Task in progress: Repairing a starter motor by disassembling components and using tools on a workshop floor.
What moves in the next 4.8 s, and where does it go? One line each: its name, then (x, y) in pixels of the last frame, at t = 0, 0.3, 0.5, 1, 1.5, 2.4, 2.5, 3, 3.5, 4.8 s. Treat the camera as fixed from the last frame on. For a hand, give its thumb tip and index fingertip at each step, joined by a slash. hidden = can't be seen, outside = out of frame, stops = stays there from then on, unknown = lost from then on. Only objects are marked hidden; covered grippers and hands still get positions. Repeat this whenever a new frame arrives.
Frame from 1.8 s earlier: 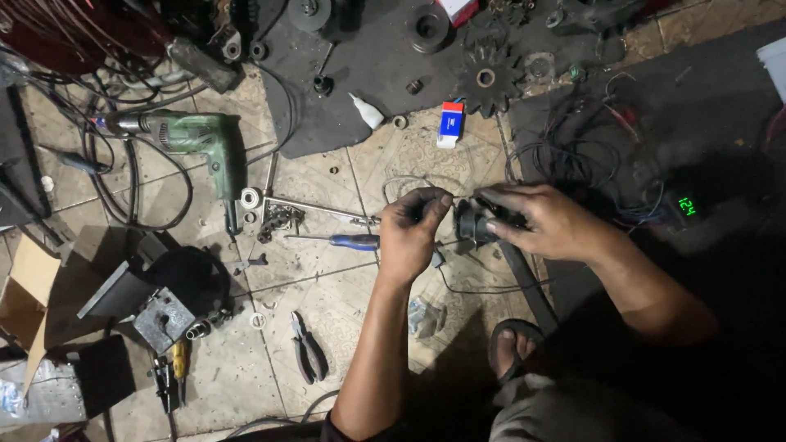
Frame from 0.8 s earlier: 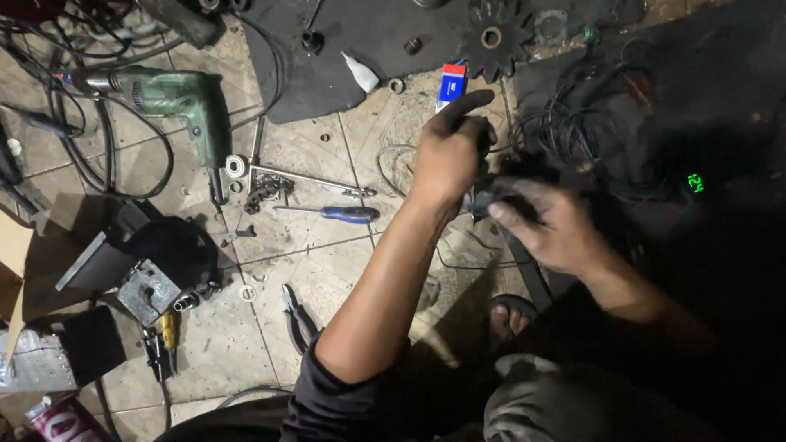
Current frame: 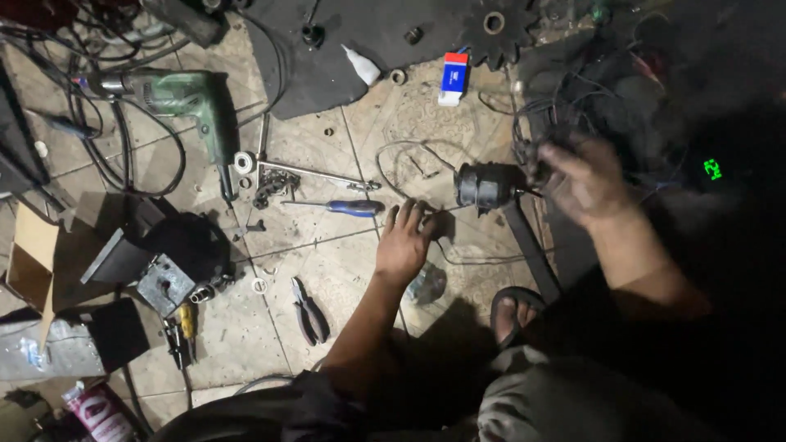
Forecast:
small black motor with grey cable and connector: (488, 185) (483, 188) (484, 185) (476, 182) (474, 182) (478, 179) (478, 179) (481, 190) (503, 200) (532, 229)
test lead with metal alligator clip: (501, 108) (501, 108) (501, 108) (501, 108) (501, 108) (501, 108) (501, 108) (501, 108) (501, 108) (555, 175)
left hand: (427, 233)/(432, 223) (446, 228)/(442, 210) (475, 226)/(460, 205) (481, 197)/(471, 195) (480, 192)/(469, 192) (480, 194)/(471, 190) (482, 196)/(471, 189) (478, 217)/(458, 216) (494, 227)/(480, 214) (535, 261)/(507, 249)
right hand: (537, 147)/(537, 146) (523, 162)/(528, 162) (510, 169)/(517, 168) (487, 179)/(490, 169) (478, 189)/(482, 177) (481, 187)/(485, 175) (481, 187)/(484, 174) (510, 145)/(501, 151) (537, 168)/(539, 162) (565, 238)/(569, 231)

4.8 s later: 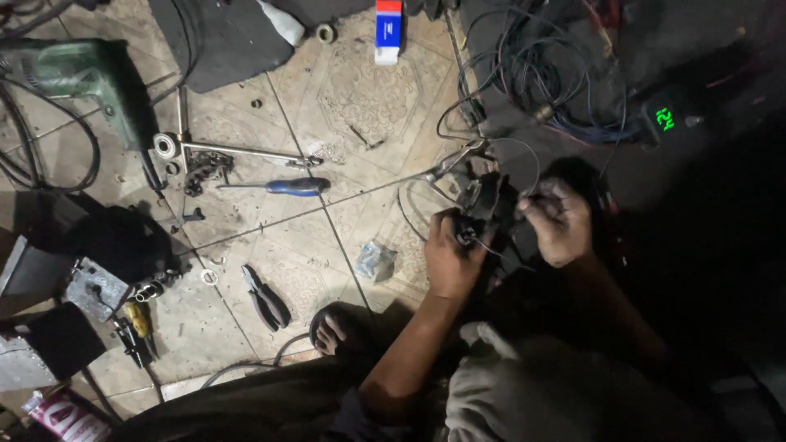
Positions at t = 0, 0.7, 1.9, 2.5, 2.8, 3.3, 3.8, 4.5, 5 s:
test lead with metal alligator clip: (459, 157) (450, 166) (448, 168) (448, 166) (448, 167) (445, 169) (430, 171) (404, 196) (407, 190)
right hand: (522, 202)/(526, 194) (480, 228)/(478, 219) (482, 232)/(479, 226) (481, 233)/(479, 226) (485, 230)/(482, 222) (482, 232)/(480, 225) (485, 232)/(484, 220) (500, 222)/(498, 220) (503, 221)/(501, 213)

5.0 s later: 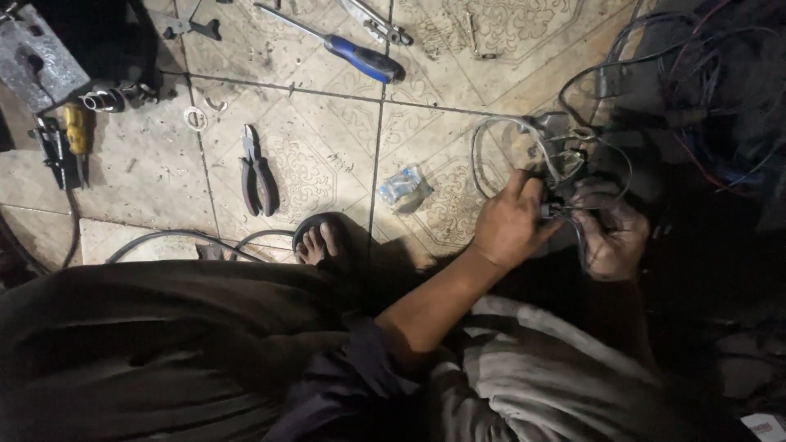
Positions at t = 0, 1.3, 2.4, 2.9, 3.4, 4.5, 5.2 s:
small black motor with grey cable and connector: (580, 169) (572, 168) (566, 167) (561, 184) (563, 181) (571, 178) (571, 178)
test lead with metal alligator clip: (577, 133) (572, 132) (562, 127) (566, 128) (573, 128) (578, 127) (581, 127)
left hand: (561, 222)/(537, 192) (555, 226)/(534, 201) (554, 222)/(529, 195) (541, 222)/(521, 187) (557, 212)/(529, 198) stops
right hand: (576, 209)/(579, 200) (559, 212)/(565, 209) (559, 209)/(561, 200) (551, 211)/(555, 204) (563, 209)/(567, 200) (571, 211)/(574, 202) (573, 211)/(578, 204)

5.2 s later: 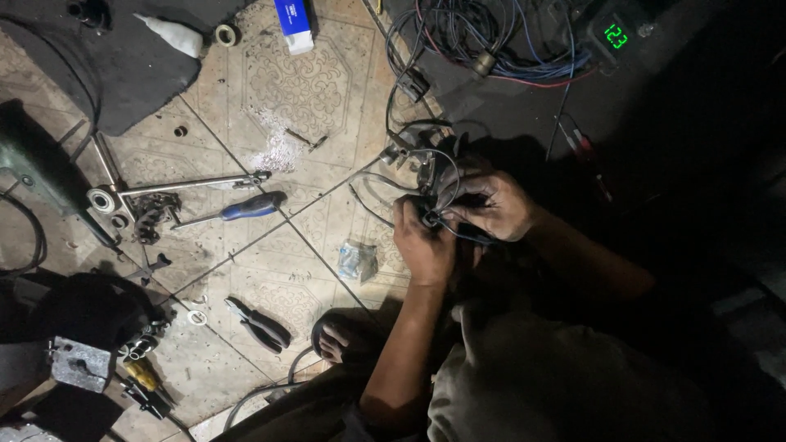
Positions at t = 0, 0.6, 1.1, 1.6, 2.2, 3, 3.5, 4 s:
small black motor with grey cable and connector: (441, 177) (439, 175) (441, 176) (450, 176) (443, 177) (446, 155) (300, 200) outside
test lead with metal alligator clip: (402, 149) (400, 148) (397, 150) (304, 101) stops
left hand: (451, 206)/(428, 214) (449, 207)/(427, 212) (459, 207)/(426, 209) (457, 202)/(424, 208) (448, 206)/(418, 215) (474, 212)/(441, 199) (259, 253)/(188, 228) outside
right hand: (444, 211)/(441, 204) (444, 210)/(440, 203) (446, 208)/(441, 198) (499, 184)/(494, 164) (563, 112)/(582, 106) (475, 172)/(460, 151) unknown

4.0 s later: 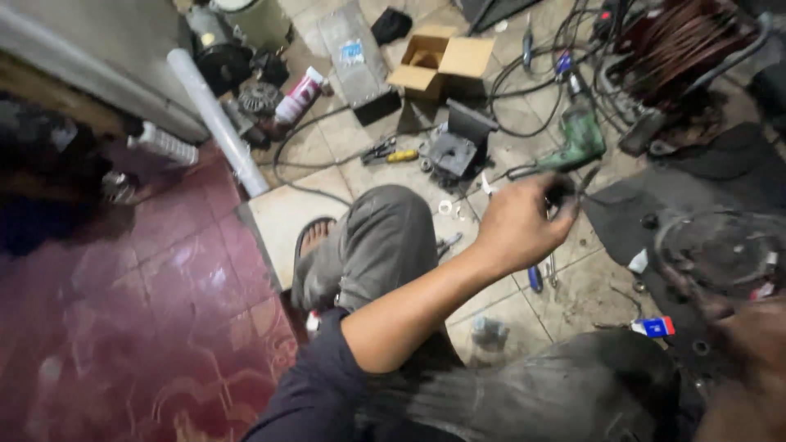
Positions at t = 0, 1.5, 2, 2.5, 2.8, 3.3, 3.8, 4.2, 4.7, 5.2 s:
small black motor with grey cable and connector: (718, 258) (384, 94) (318, 50) (216, 81) (146, 74) (191, 65) (260, 59) (321, 81) (299, 77) (315, 89)
pliers with black and red handles: hidden hidden hidden outside outside (179, 33) (280, 55) (324, 76) (339, 103) (342, 117)
left hand: (578, 210)/(569, 180) (359, 98)/(413, 84) (300, 46)/(338, 42) (208, 42)/(234, 64) (163, 103)/(151, 50) (153, 39)/(200, 44) (253, 63)/(266, 35) (320, 72)/(327, 66) (304, 90)/(306, 58) (323, 106)/(322, 69)

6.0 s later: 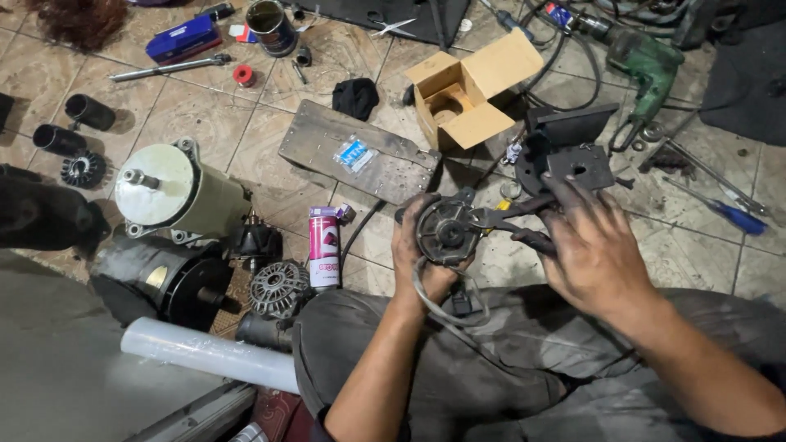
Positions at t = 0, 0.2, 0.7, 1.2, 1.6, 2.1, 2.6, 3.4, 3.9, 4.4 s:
small black motor with grey cable and connector: (447, 232) (452, 234) (460, 238) (459, 242) (451, 238) (428, 232) (430, 232) (418, 216) (436, 228) (438, 237)
pliers with black and red handles: (511, 221) (512, 220) (511, 219) (516, 228) (512, 227) (493, 234) (489, 235) (502, 231) (487, 246) (493, 256)
left hand: (468, 243)/(433, 197) (474, 244)/(437, 199) (477, 249)/(445, 203) (483, 262)/(450, 206) (473, 248)/(439, 205) (442, 222)/(407, 211) (450, 224)/(409, 209) (402, 215)/(420, 194) (455, 265)/(426, 203) (456, 274)/(448, 230)
right hand: (546, 259)/(546, 208) (544, 262)/(550, 210) (544, 258)/(558, 218) (543, 262)/(545, 243) (533, 266)/(526, 246) (516, 281)/(520, 255) (510, 284)/(514, 256) (545, 265)/(542, 219) (541, 252)/(537, 233) (533, 275)/(523, 242)

